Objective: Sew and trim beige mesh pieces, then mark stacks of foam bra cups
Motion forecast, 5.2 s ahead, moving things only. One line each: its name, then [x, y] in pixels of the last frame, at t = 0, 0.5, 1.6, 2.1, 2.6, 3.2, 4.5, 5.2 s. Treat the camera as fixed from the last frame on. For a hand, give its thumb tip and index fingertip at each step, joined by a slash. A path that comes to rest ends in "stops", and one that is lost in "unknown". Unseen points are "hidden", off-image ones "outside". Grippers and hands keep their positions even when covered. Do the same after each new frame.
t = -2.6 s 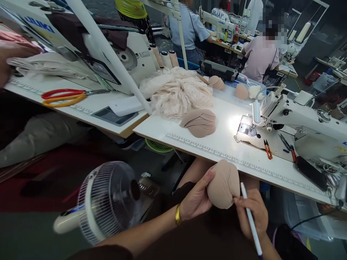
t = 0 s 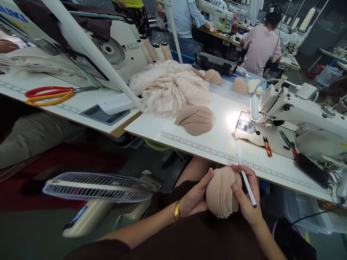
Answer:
stack of beige foam bra cups: [223, 192] [221, 185] [217, 185] [217, 184] stops
white marking pen: [248, 186] [255, 182] [258, 165] [264, 168] [259, 170] [258, 171] [251, 174] [249, 177]
left hand: [214, 169]/[232, 165] [209, 167]/[225, 161] [203, 196]/[220, 162] [204, 195]/[221, 162] [205, 194]/[222, 162] [207, 193]/[222, 162] stops
right hand: [235, 186]/[239, 169] [245, 179]/[249, 164] [255, 159]/[252, 171] [258, 163]/[254, 174] [254, 165]/[249, 173] [252, 167]/[247, 174] [243, 172]/[238, 176] [240, 176]/[235, 180]

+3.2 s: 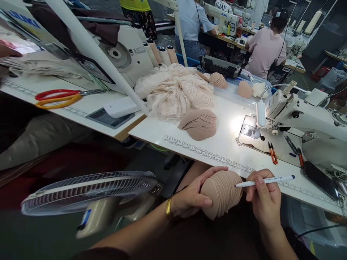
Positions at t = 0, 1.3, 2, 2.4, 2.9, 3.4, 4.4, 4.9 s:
stack of beige foam bra cups: [222, 194] [221, 192] [220, 192] [221, 192] [223, 186] [222, 184] [220, 180] [220, 181]
white marking pen: [265, 181] [258, 185] [256, 188] [256, 189] [253, 178] [257, 173] [265, 163] [268, 169]
left hand: [211, 204]/[226, 169] [212, 204]/[226, 169] [213, 203]/[226, 168] [214, 203]/[226, 169] [219, 205]/[229, 155] [212, 168]/[226, 147] [206, 191]/[225, 161] [208, 193]/[228, 163]
right hand: [259, 177]/[253, 184] [249, 183]/[243, 186] [246, 186]/[241, 191] [246, 188]/[239, 194] [240, 184]/[240, 164] unknown

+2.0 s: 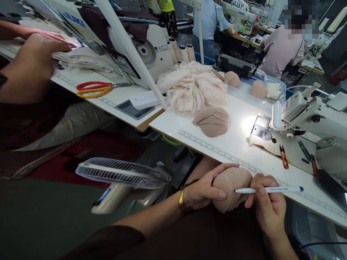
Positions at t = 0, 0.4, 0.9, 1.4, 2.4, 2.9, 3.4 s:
stack of beige foam bra cups: [232, 189] [232, 189] [235, 183] [233, 181] [231, 177] stops
white marking pen: [268, 190] [269, 191] [266, 180] [270, 175] [278, 166] [281, 172] [274, 175]
left hand: [225, 199]/[237, 166] [226, 199]/[237, 167] [230, 202]/[241, 154] [227, 165]/[239, 146] [219, 187]/[236, 159] [220, 188]/[239, 161] [221, 189]/[240, 158]
right hand: [258, 187]/[252, 191] [258, 188]/[251, 193] [251, 184]/[252, 164] unknown

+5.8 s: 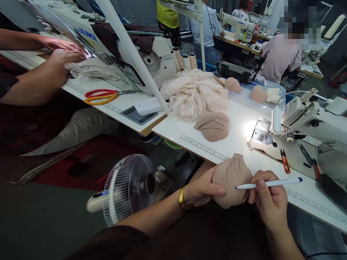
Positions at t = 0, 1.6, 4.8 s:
stack of beige foam bra cups: [232, 182] [233, 108] [232, 107]
white marking pen: [269, 183] [274, 169] [261, 191]
stack of tan foam bra cups: [213, 126] [213, 126] [241, 200]
left hand: [227, 195]/[244, 172] [239, 105]/[234, 98] [232, 197]/[244, 183]
right hand: [258, 180]/[252, 186] [265, 163]/[260, 165] [256, 182]/[253, 175]

